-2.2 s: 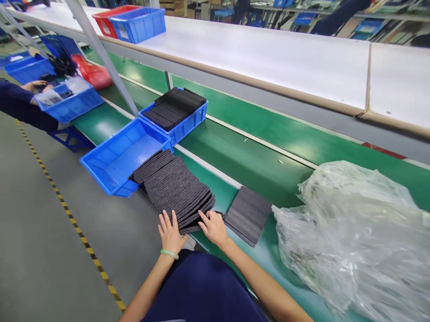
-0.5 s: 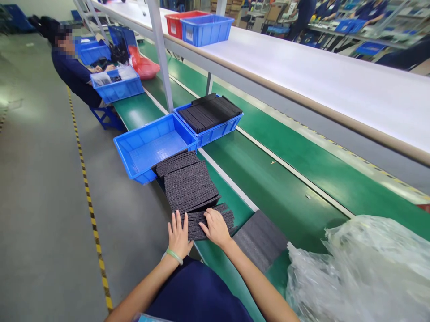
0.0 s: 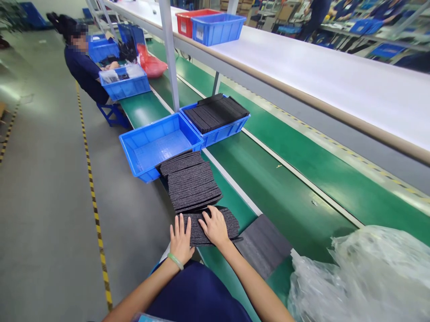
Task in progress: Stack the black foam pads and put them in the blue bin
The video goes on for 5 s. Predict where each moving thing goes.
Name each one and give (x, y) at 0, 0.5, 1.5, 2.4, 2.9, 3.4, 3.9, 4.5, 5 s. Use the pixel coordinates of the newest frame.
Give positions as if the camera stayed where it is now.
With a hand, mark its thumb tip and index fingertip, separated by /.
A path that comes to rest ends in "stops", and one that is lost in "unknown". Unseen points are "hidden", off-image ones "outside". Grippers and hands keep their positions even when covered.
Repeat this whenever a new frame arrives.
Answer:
large stack of black foam pads: (198, 201) (201, 207) (204, 212) (202, 213) stops
left hand: (192, 243)/(189, 218) (196, 227)/(186, 206) (190, 194)/(182, 182) stops
right hand: (200, 218)/(204, 211) (199, 220)/(202, 210) (197, 213)/(201, 205) (194, 199)/(198, 196) (193, 193)/(197, 187) (192, 189)/(196, 182) (190, 186)/(193, 179) (189, 180)/(193, 169) (189, 176)/(193, 174)

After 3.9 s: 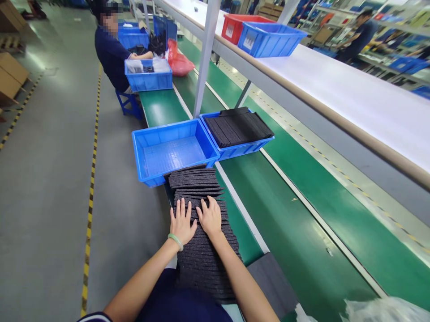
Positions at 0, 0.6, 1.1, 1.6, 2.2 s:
right hand: (199, 206)/(203, 198) (198, 200)/(205, 188) (198, 194)/(203, 192) (197, 190)/(203, 179) (197, 184)/(202, 181)

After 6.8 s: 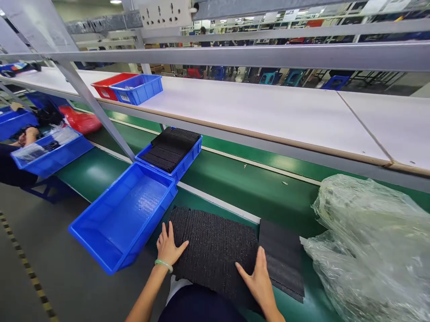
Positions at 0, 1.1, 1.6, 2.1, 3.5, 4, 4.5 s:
large stack of black foam pads: (214, 253) (230, 256) (141, 208) (115, 204) (129, 211) (119, 223) (118, 223)
small stack of black foam pads: hidden (163, 250) (163, 250) (163, 250) (165, 232) hidden hidden
left hand: (185, 239)/(169, 221) (193, 236)/(192, 224) (42, 238)/(56, 207) (74, 241)/(83, 235) (157, 176)/(157, 174) (150, 184)/(150, 182) (150, 185)/(149, 182)
right hand: (240, 258)/(260, 245) (265, 259)/(268, 257) (198, 211)/(204, 199) (131, 172)/(138, 172) (172, 229)/(164, 215) unknown

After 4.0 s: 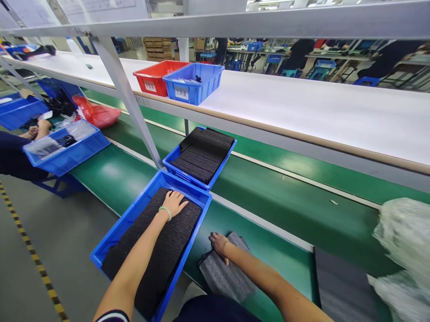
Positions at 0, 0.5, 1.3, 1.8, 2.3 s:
large stack of black foam pads: (153, 250) (152, 250) (156, 238) (162, 219) (166, 207)
thin stack of black foam pads: (344, 290) (344, 290) (344, 290) (342, 288) (330, 280)
left hand: (186, 200)/(183, 196) (186, 202)/(183, 196) (191, 196)/(188, 184) unknown

